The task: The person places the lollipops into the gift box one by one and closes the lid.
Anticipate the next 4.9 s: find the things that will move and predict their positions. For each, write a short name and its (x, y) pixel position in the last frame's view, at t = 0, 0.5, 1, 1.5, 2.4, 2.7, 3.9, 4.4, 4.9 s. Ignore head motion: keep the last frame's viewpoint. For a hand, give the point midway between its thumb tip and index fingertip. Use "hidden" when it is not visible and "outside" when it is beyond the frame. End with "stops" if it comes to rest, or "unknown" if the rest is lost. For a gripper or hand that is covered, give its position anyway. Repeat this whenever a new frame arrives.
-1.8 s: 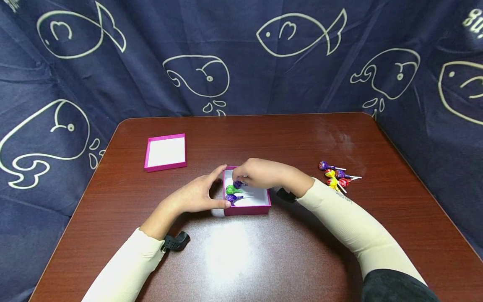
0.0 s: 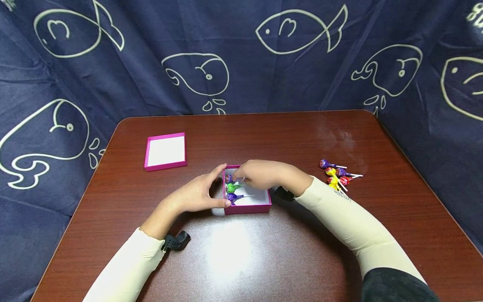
purple lollipop: (325, 164) (325, 164) (325, 164) (325, 164) (324, 163) (324, 163) (276, 157) (249, 168) (238, 179)
right hand: (244, 183) (245, 187) (257, 165) (302, 148) (327, 165) (326, 164) (280, 160) (254, 171) (243, 180)

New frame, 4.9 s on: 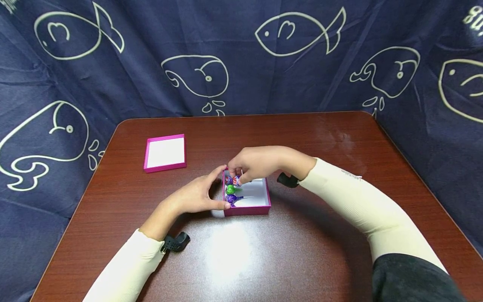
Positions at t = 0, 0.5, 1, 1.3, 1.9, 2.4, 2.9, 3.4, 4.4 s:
purple lollipop: (237, 180) (238, 195) (239, 199) stops
right hand: (242, 182) (243, 197) (244, 200) (245, 201) (245, 201) (248, 190) (275, 169) (312, 163) (333, 175)

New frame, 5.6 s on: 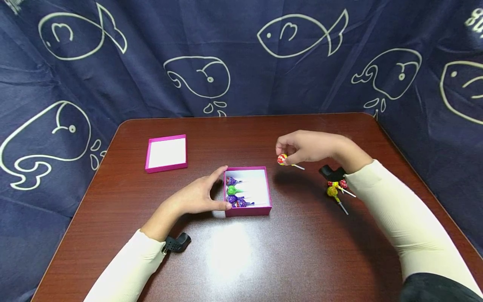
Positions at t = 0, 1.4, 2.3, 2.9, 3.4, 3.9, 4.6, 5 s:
yellow lollipop with red label: (282, 159) (238, 189) (239, 192) stops
right hand: (288, 162) (244, 190) (243, 193) (247, 193) (247, 191) (267, 170) (327, 158) (341, 171)

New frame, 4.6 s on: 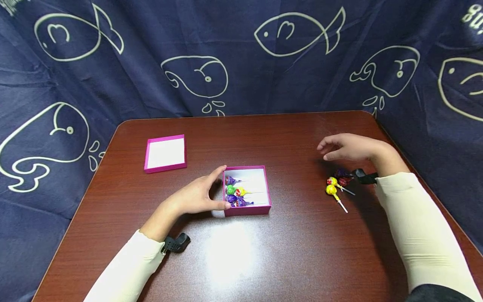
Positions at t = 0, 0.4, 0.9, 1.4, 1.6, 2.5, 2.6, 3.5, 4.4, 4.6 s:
purple lollipop: (340, 174) (340, 174) (339, 172) (331, 164) (319, 160) (268, 158) (263, 159) (238, 177) (237, 181) (237, 181)
right hand: (326, 156) (340, 169) (341, 175) (334, 166) (323, 163) (272, 161) (268, 162) (243, 179) (242, 184) (241, 183)

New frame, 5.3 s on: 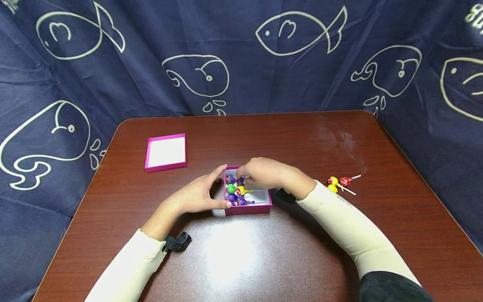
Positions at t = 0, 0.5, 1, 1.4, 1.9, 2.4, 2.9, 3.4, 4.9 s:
yellow lollipop: (332, 189) (332, 189) (332, 189) (332, 189) (331, 189) (331, 190) (322, 186) (290, 175) (235, 196)
right hand: (246, 182) (265, 168) (311, 166) (328, 178) (335, 189) (334, 192) (324, 189) (295, 178) (241, 197)

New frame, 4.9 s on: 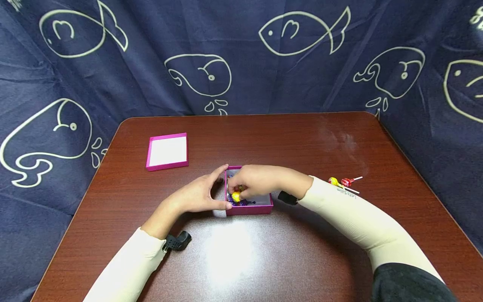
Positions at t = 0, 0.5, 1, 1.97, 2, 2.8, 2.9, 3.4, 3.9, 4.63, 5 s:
yellow lollipop with red label: (333, 181) (333, 181) (332, 182) (331, 183) (331, 183) (309, 176) (302, 176) (266, 174) (241, 183) (235, 189) (235, 190)
right hand: (242, 198) (242, 200) (267, 172) (332, 183) (332, 183) (313, 178) (306, 178) (272, 175) (246, 183) (240, 192) (241, 191)

